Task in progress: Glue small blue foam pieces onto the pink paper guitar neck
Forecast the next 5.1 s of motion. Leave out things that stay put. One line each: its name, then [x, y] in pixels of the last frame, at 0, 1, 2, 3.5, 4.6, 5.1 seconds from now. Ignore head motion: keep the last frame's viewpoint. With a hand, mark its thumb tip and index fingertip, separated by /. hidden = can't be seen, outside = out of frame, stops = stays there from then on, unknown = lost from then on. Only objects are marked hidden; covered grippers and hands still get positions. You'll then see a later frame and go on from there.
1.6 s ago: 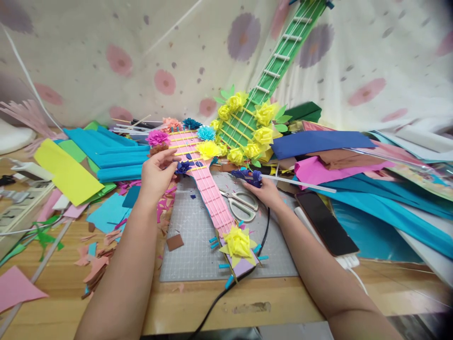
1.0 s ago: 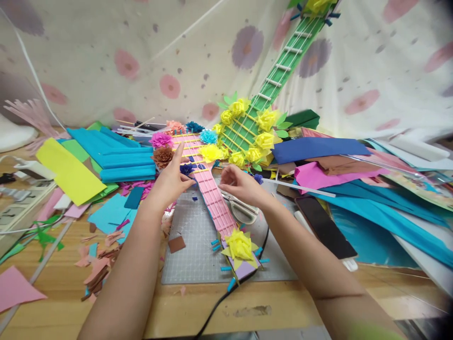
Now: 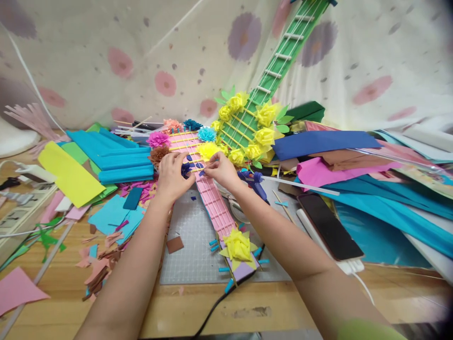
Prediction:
small blue foam piece: [201, 165] [199, 166] [191, 168] [189, 166] [199, 166] [199, 166]
left hand: [192, 172]/[188, 154] [193, 171]/[193, 162] [186, 168]/[187, 166] [185, 168]/[188, 167] [154, 148]/[155, 146] [76, 161]/[74, 154]
right hand: [206, 172]/[210, 163] [205, 166]/[207, 159] [197, 166]/[196, 160] [193, 170]/[193, 160] [204, 158]/[208, 152] [222, 177]/[219, 180]

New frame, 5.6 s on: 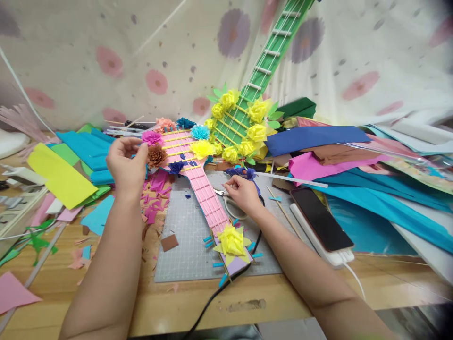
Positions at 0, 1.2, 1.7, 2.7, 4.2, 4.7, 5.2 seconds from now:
small blue foam piece: [193, 163] [193, 163] [193, 163] [196, 175] stops
left hand: [145, 143]/[142, 140] [184, 154]/[183, 155] [183, 155]/[185, 156] [193, 174]/[192, 176] [192, 175]/[192, 176] [190, 177]/[192, 173] [189, 177]/[193, 171]
right hand: [226, 185]/[227, 188] [221, 185]/[220, 186] [221, 184]/[220, 186] [220, 185]/[219, 187] [202, 175]/[196, 164] [198, 176]/[196, 165] [203, 176]/[198, 165]

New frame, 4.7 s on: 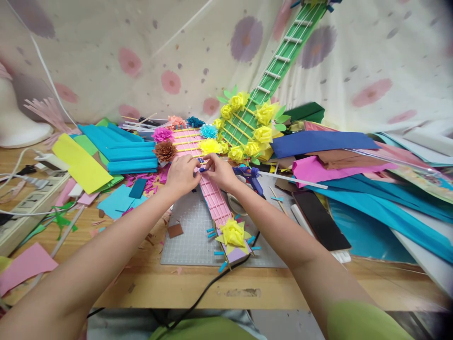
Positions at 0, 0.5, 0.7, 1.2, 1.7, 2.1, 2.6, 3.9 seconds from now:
dark blue hot glue gun: [249, 174] [249, 174] [249, 174] [249, 174] [249, 174] [247, 174] [226, 179] [224, 182]
left hand: [198, 172]/[199, 168] [197, 172]/[201, 167] [197, 171]/[201, 165] [205, 175]/[202, 174] [195, 174]/[193, 172] [192, 179]/[189, 178] [194, 181]/[190, 181] [196, 183]/[194, 183]
right hand: [205, 172]/[203, 161] [209, 172]/[206, 161] [211, 171]/[207, 158] [206, 180]/[202, 162] [249, 201]/[259, 205] [240, 180]/[244, 180] [220, 187]/[220, 182] [219, 190]/[218, 186]

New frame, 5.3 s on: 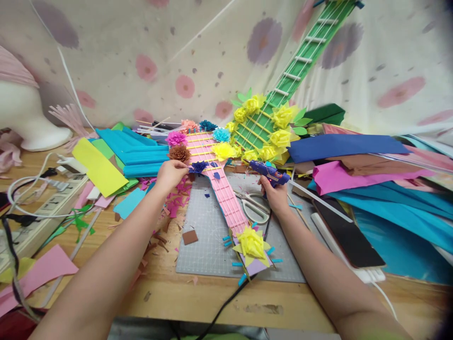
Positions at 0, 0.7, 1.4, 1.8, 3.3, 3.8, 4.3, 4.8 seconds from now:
left hand: [188, 171]/[189, 171] [195, 171]/[194, 169] [187, 156]/[193, 167] [179, 150]/[189, 162] [213, 180]/[213, 174] [208, 178]/[209, 174] [209, 172]/[210, 169] [221, 176]/[218, 174]

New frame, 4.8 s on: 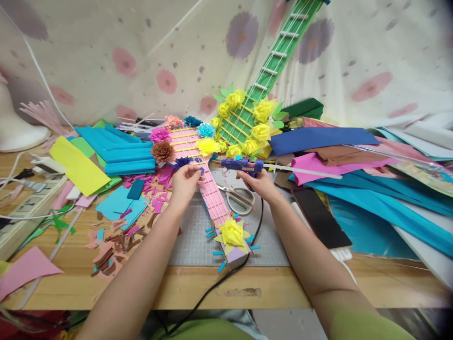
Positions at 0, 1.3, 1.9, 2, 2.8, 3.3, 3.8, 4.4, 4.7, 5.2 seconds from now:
dark blue hot glue gun: [244, 166] [227, 179] [227, 179] [228, 178] [249, 166] [250, 168] [249, 170] stops
small blue foam piece: [199, 171] [197, 183] [198, 183] [199, 183] [163, 166] [163, 167] [166, 161] [173, 164] [174, 164] hidden
left hand: [202, 171]/[199, 170] [198, 184]/[195, 183] [199, 185]/[198, 184] [200, 186]/[199, 184] [165, 167]/[160, 166] [165, 169]/[161, 168] [167, 162]/[167, 162] [172, 164]/[174, 164] [174, 164]/[175, 165] [177, 146]/[177, 161]
right hand: [237, 172]/[239, 178] [222, 188]/[219, 184] [222, 187]/[219, 184] [222, 186]/[220, 182] [242, 169]/[244, 176] [244, 172]/[246, 174] [242, 174]/[244, 174] stops

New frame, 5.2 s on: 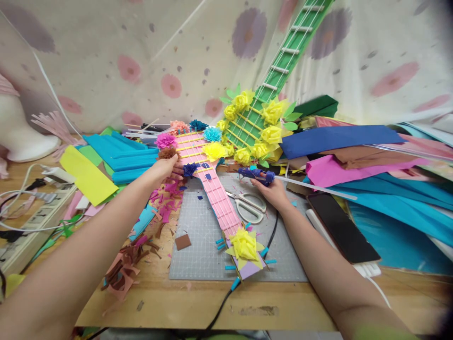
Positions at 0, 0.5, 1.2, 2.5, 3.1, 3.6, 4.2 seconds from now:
dark blue hot glue gun: [257, 175] [257, 175] [256, 175] [256, 174] [234, 192] stops
small blue foam piece: hidden hidden [183, 188] [196, 191] [200, 196] stops
left hand: [183, 153]/[184, 168] [185, 152]/[186, 168] [183, 190]/[184, 185] [198, 192]/[189, 177] [200, 196]/[187, 187] stops
right hand: [251, 180]/[252, 179] [251, 180]/[253, 179] [250, 181]/[252, 179] [248, 180]/[248, 184] [229, 201]/[226, 197] [228, 202]/[229, 200] [227, 201]/[229, 199]

